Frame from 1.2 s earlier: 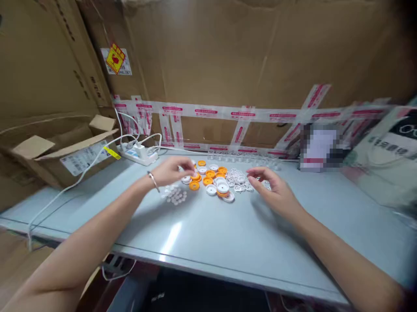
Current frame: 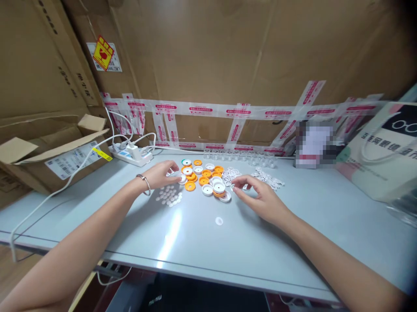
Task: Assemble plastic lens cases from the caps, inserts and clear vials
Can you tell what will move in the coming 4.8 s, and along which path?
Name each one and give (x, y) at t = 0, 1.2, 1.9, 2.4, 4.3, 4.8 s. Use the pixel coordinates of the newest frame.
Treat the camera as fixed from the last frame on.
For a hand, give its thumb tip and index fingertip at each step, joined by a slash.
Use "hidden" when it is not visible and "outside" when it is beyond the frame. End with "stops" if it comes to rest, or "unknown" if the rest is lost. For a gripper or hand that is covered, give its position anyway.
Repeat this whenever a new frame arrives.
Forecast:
white round disc: hidden (220, 219) (219, 219) (218, 219) (217, 209) (217, 209)
left hand: (182, 179)/(179, 173) (220, 228)/(224, 216) (221, 227)/(222, 217) (219, 229)/(220, 218) unknown
right hand: (236, 188)/(233, 184) (228, 229)/(222, 217) (231, 218)/(229, 212) (226, 226)/(225, 219) unknown

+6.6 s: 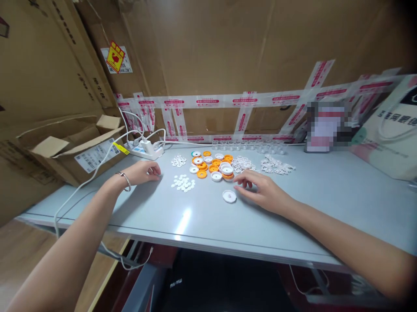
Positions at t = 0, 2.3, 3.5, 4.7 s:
left hand: (161, 179)/(159, 176) (223, 189)/(225, 191) (227, 197)/(230, 198) (226, 198)/(232, 199)

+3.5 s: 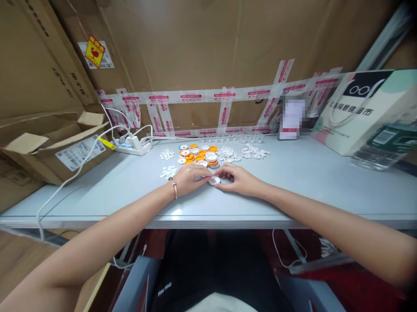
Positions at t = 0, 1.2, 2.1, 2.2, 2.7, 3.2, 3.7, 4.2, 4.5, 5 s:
left hand: (211, 177)/(214, 180) (211, 179)/(216, 180) (209, 180)/(215, 182) (209, 180)/(215, 182) (208, 180)/(215, 182) (208, 181)/(215, 183) (204, 171)/(211, 172) (163, 168)/(164, 165) (167, 169)/(167, 166) (167, 166)/(167, 167)

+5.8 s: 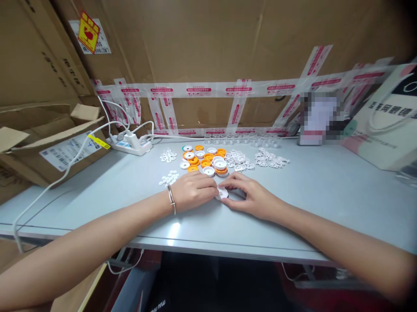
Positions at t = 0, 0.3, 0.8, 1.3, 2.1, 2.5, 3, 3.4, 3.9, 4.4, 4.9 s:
left hand: (217, 193)/(216, 194) (215, 193)/(216, 194) (211, 195)/(218, 197) (191, 166)/(198, 166) (172, 172)/(172, 172) (171, 174)/(171, 172) (172, 170)/(170, 167) (165, 166)/(163, 162) (168, 169)/(168, 168) (172, 174)/(172, 175) (170, 170)/(172, 171)
right hand: (224, 200)/(217, 191) (224, 200)/(217, 190) (223, 200)/(217, 191) (224, 200)/(216, 190) (222, 201)/(216, 185) (223, 200)/(217, 185) (224, 197)/(218, 183) (228, 185)/(224, 181) stops

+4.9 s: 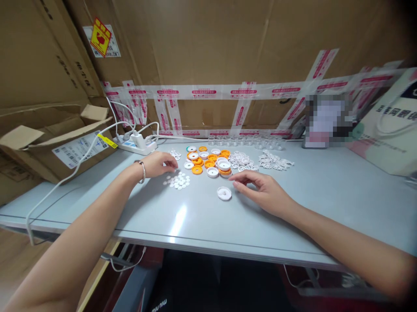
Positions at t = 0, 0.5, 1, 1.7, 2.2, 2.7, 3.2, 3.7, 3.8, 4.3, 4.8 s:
orange round cap: (210, 165) (210, 165) (210, 165) (210, 165) (210, 165) (210, 165) (210, 165) (210, 165) (210, 165) (210, 164) (199, 159)
small white insert: hidden hidden (234, 181) (228, 192) (229, 193) (228, 193) hidden hidden hidden hidden hidden
left hand: (175, 170)/(177, 170) (173, 169)/(174, 171) (231, 181)/(234, 181) (226, 200)/(224, 190) (225, 199)/(223, 190) (225, 200)/(224, 190) (222, 194)/(220, 183) (203, 170)/(205, 168) (199, 167)/(200, 165) (204, 167)/(208, 165) (206, 161)/(205, 163)
right hand: (235, 184)/(229, 182) (237, 183)/(230, 181) (238, 187)/(234, 181) (236, 193)/(230, 195) (236, 196)/(230, 197) (236, 197)/(229, 196) (235, 196)/(229, 194) (228, 202)/(227, 189) (229, 201)/(227, 190) (230, 199)/(224, 190) (230, 199)/(223, 191)

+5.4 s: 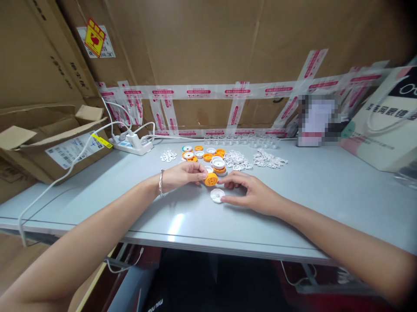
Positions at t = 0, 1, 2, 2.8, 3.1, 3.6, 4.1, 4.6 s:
orange round cap: (210, 179) (219, 186) (219, 185) (220, 187) (220, 188) (221, 190) stops
left hand: (212, 177)/(208, 177) (215, 196)/(215, 183) (224, 204)/(215, 185) (226, 200)/(218, 189) (226, 199)/(219, 190) (227, 200)/(218, 190) (227, 200)/(218, 190) (225, 205)/(219, 190)
right hand: (222, 198)/(217, 186) (225, 186)/(225, 188) (224, 184)/(225, 187) (225, 185)/(227, 188) (227, 186)/(228, 190) (228, 187)/(228, 192) (229, 187)/(228, 192) (231, 189)/(229, 195)

